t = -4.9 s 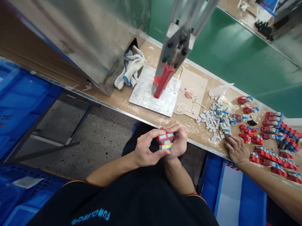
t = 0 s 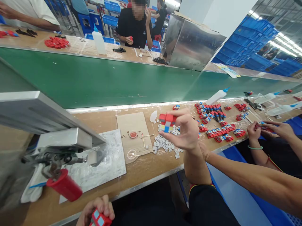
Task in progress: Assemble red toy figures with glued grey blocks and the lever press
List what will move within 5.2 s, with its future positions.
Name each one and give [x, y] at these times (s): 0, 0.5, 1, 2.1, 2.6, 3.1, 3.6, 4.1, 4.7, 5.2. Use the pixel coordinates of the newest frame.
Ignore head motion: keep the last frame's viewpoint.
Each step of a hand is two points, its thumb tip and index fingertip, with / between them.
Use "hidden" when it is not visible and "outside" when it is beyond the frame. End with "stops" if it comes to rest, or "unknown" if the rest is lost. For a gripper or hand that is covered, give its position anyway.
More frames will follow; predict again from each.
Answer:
red toy figure with grey and yellow block: hidden hidden [95, 212] [77, 166] [93, 153] [91, 154] [87, 160] [93, 153] [101, 144] [97, 150]
red toy figure with grey and blue block: [167, 122] [159, 99] [167, 127] stops
red-handled press lever: [65, 185] [65, 185] [65, 185] hidden outside hidden outside outside outside outside
right hand: [160, 130]/[172, 124] [153, 91]/[155, 90] [157, 104]/[152, 98] unknown

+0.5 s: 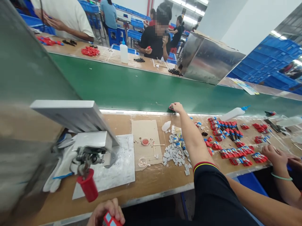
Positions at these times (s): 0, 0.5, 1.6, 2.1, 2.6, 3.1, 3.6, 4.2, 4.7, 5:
red toy figure with grey and yellow block: hidden [106, 216] [95, 164] [109, 153] [107, 154] [104, 160] [109, 154] [116, 146] [112, 151] [106, 159]
red toy figure with grey and blue block: [172, 108] [182, 139] stops
red-handled press lever: [88, 185] [88, 185] hidden [42, 184] hidden outside outside outside outside [62, 220]
right hand: [168, 100]/[170, 100] [182, 119]/[177, 112] unknown

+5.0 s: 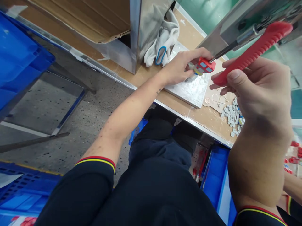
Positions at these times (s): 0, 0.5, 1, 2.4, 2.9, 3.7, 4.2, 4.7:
red toy figure with grey and yellow block: [204, 66] [203, 65] [206, 69] [204, 64] [203, 68] [203, 68] [201, 67] [194, 67]
red-handled press lever: [252, 54] [242, 53] [239, 55] stops
left hand: [190, 75]/[210, 63] [192, 69]/[210, 60] [209, 54]/[201, 65] [205, 59]/[198, 64] [208, 56]/[201, 66] [208, 52]/[200, 64] [205, 55]/[199, 63] [201, 47]/[189, 60]
right hand: [221, 73]/[218, 69] [224, 67]/[221, 74] [216, 53]/[206, 70] unknown

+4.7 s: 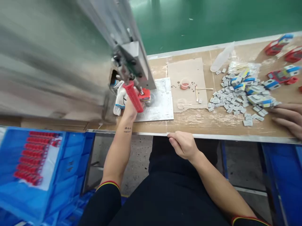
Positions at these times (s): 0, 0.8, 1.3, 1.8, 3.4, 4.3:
red toy figure with grey and yellow block: [144, 95] [136, 104] [136, 104] [145, 90] [143, 90] [143, 96]
left hand: [137, 85]/[137, 95] [142, 107]/[132, 103] [142, 101]/[140, 103] [146, 98]/[138, 98] [142, 105]/[136, 96] [120, 97]/[138, 97]
right hand: [170, 139]/[166, 140] [177, 134]/[175, 137] [177, 132]/[174, 135] [188, 140]/[187, 140] unknown

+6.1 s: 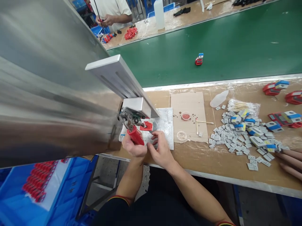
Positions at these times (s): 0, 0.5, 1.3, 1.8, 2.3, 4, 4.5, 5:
red-handled press lever: [136, 136] [135, 137] [130, 149] [135, 144] [141, 135] [135, 141] stops
left hand: [126, 139]/[140, 136] [126, 135]/[138, 136] [122, 155]/[129, 141] [145, 129]/[144, 122] unknown
right hand: [149, 143]/[150, 136] [150, 144]/[150, 137] [150, 143]/[151, 135] [150, 132]/[152, 120] [125, 146]/[128, 138] unknown

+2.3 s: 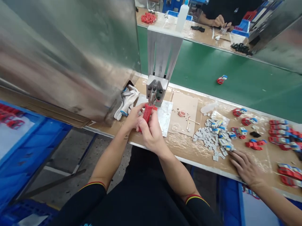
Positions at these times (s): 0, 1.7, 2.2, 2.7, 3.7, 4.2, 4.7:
red toy body with blue windows: hidden hidden hidden hidden [162, 130] [162, 133] [166, 139]
wooden cotton swab: [179, 130] [179, 130] [179, 130] [179, 130] [178, 128] [183, 129] [179, 144]

